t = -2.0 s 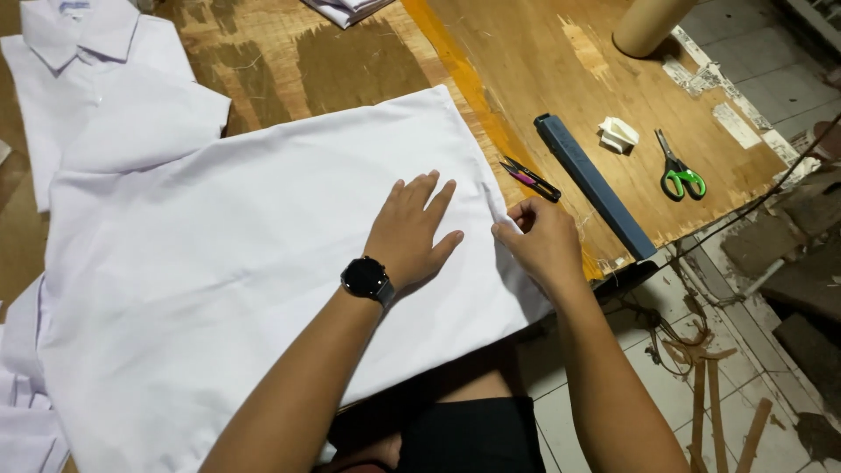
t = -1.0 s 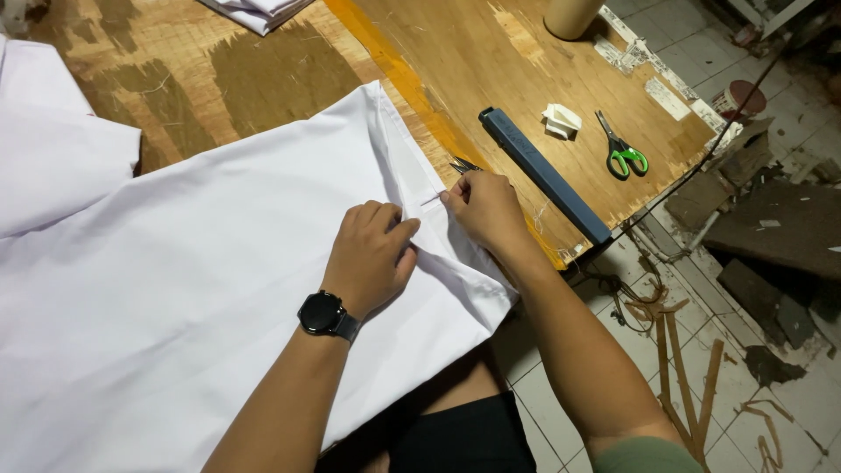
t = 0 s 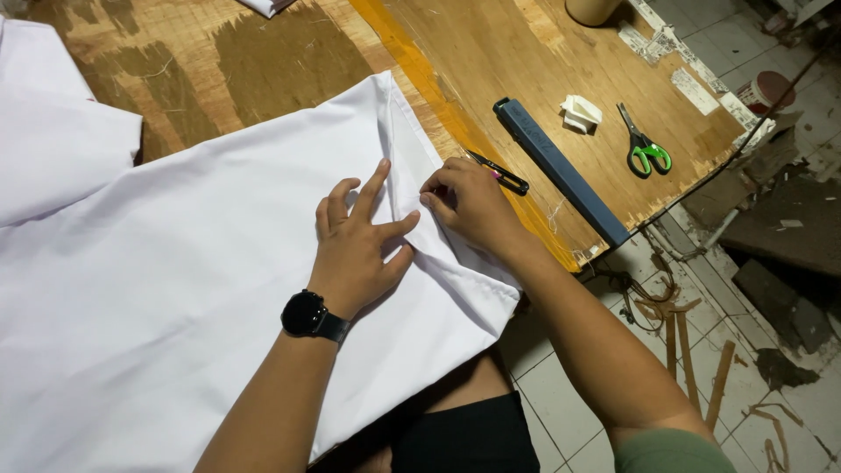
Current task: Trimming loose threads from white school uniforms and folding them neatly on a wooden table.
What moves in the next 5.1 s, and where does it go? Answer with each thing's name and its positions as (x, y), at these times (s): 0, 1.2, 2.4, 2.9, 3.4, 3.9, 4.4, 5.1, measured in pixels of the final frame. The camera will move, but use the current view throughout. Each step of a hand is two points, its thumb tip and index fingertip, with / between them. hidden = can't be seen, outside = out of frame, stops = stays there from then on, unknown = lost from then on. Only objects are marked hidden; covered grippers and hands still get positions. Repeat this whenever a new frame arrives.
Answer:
white short-sleeved uniform shirt: (217, 302) (215, 292) (213, 293) (223, 286) (233, 273) (240, 261) (245, 257) (248, 256)
black and pink thread snips: (498, 173) (498, 173) (498, 173) (498, 173) (491, 176) (527, 197) (502, 218) (500, 218)
left hand: (406, 248)/(416, 221) (400, 253)/(416, 243) (404, 260)/(422, 246) (446, 232)/(449, 224) (468, 217)/(463, 216) (466, 211)/(461, 215) stops
right hand: (427, 198)/(426, 192) (604, 312)/(616, 288) (493, 210)/(490, 218) (501, 201)/(496, 204) (483, 185)/(491, 170) (513, 200)/(506, 187) (490, 223)/(487, 211) (486, 222)/(483, 213)

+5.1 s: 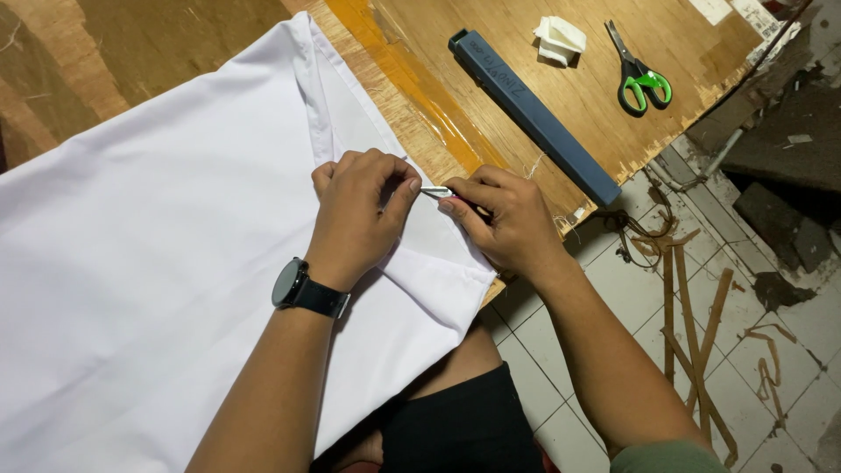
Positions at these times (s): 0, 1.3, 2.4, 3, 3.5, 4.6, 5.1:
white short-sleeved uniform shirt: (142, 282) (142, 282) (131, 290) (141, 284) (141, 285) (145, 285) (134, 300)
black and pink thread snips: (455, 197) (451, 196) (474, 185) stops
left hand: (418, 179)/(415, 187) (414, 175)/(413, 184) (431, 188)/(433, 194) (337, 154)/(296, 159) (301, 171)/(290, 187) (303, 160)/(301, 176) (317, 155)/(328, 117)
right hand: (446, 196)/(443, 184) (444, 198)/(440, 185) (429, 200)/(424, 185) (636, 257)/(647, 269) (383, 169)/(371, 143) (543, 182)/(552, 190) (482, 287)/(502, 296)

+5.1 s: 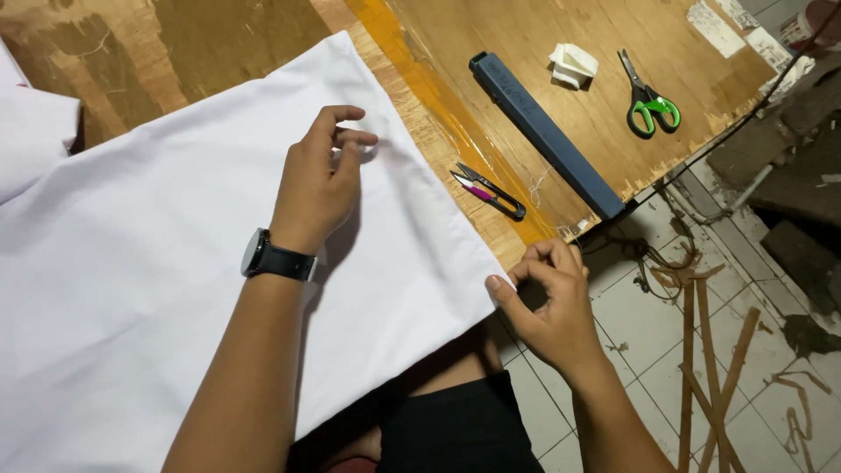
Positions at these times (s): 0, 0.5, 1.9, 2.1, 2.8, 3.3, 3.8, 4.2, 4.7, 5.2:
white short-sleeved uniform shirt: (177, 269) (180, 286) stops
left hand: (349, 151)/(361, 119) (406, 124)/(372, 61) (445, 368)/(447, 269) (445, 367)/(447, 269) (442, 390)/(445, 269) (441, 386)/(445, 271) (443, 382)/(441, 268) (446, 264)/(394, 167) (281, 208)/(228, 137) (109, 268)/(47, 208)
right hand: (489, 283)/(508, 294) (515, 286)/(521, 277) (519, 309)/(525, 298) (521, 301)/(520, 298) (554, 311)/(589, 279) (434, 352)/(437, 343) (557, 315)/(556, 313) (469, 227)/(459, 205) (312, 159)/(317, 109) (287, 167)/(309, 94)

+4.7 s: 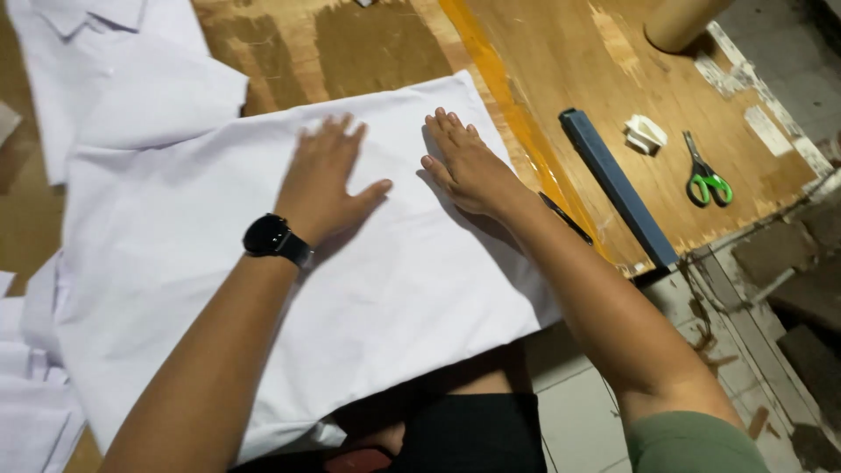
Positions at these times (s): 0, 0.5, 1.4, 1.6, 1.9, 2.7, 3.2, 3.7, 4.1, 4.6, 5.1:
white short-sleeved uniform shirt: (289, 250) (289, 250) (289, 250) (289, 250) (289, 250) (292, 279) (286, 226) (290, 231) (294, 231) (288, 232) (271, 237)
left hand: (394, 193)/(364, 129) (258, 208)/(219, 152) (263, 384)/(208, 323) (242, 396)/(186, 335) outside outside outside/(30, 198) (102, 356)/(93, 399) (98, 353)/(92, 365) (257, 291)/(254, 255) (361, 320)/(359, 256)
right hand: (422, 160)/(430, 123) (403, 162)/(431, 110) (424, 313)/(431, 248) (469, 305)/(477, 241) (476, 380)/(478, 378) (556, 324)/(546, 316) (505, 174)/(519, 154) (521, 196)/(540, 168) (516, 199)/(530, 169) (516, 205)/(527, 176) (458, 227)/(476, 178)

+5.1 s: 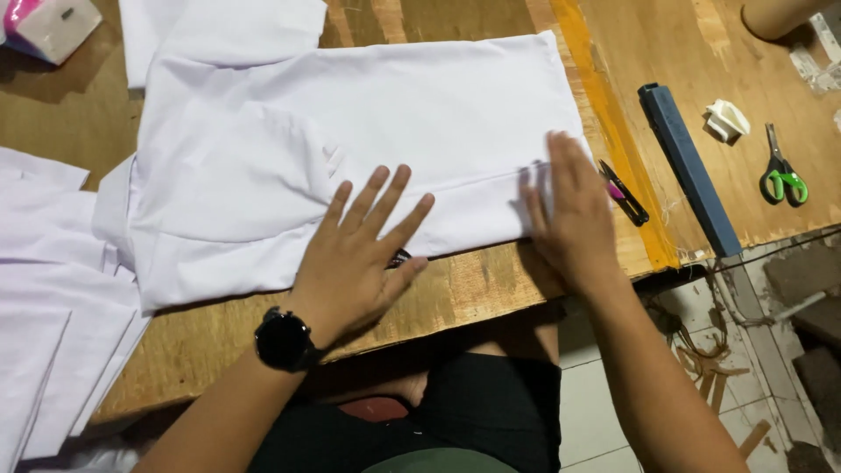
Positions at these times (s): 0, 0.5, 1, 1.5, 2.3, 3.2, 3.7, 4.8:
white short-sleeved uniform shirt: (348, 164) (348, 164) (349, 169) (352, 170) (359, 177) (358, 166) (358, 166) (374, 181)
left hand: (423, 261)/(430, 196) (436, 287)/(439, 215) (434, 289)/(437, 216) (194, 260)/(174, 251) (213, 260)/(194, 223) (445, 293)/(452, 226) (444, 313)/(447, 230) (175, 314)/(168, 353)
right hand: (525, 185)/(553, 136) (527, 194)/(557, 155) (581, 161)/(597, 157) (589, 181)/(602, 161) (588, 186)/(604, 177) (490, 247)/(490, 211) (548, 227)/(598, 183) (610, 210)/(627, 190)

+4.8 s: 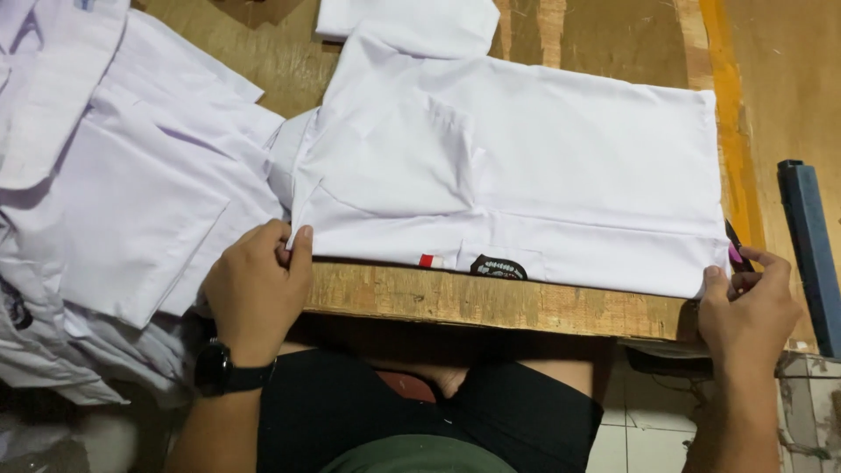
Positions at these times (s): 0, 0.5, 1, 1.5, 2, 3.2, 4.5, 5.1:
left hand: (304, 230)/(287, 262) (486, 214)/(479, 191) (506, 281)/(515, 222) (479, 235)/(485, 169) (468, 229)/(452, 103) (463, 214)/(422, 117) stops
right hand: (718, 270)/(742, 255) (486, 256)/(503, 214) (503, 259)/(526, 211) (619, 240)/(664, 201) (491, 160)/(481, 156) (470, 150)/(485, 109) (504, 153)/(502, 142) (485, 139)/(486, 140)

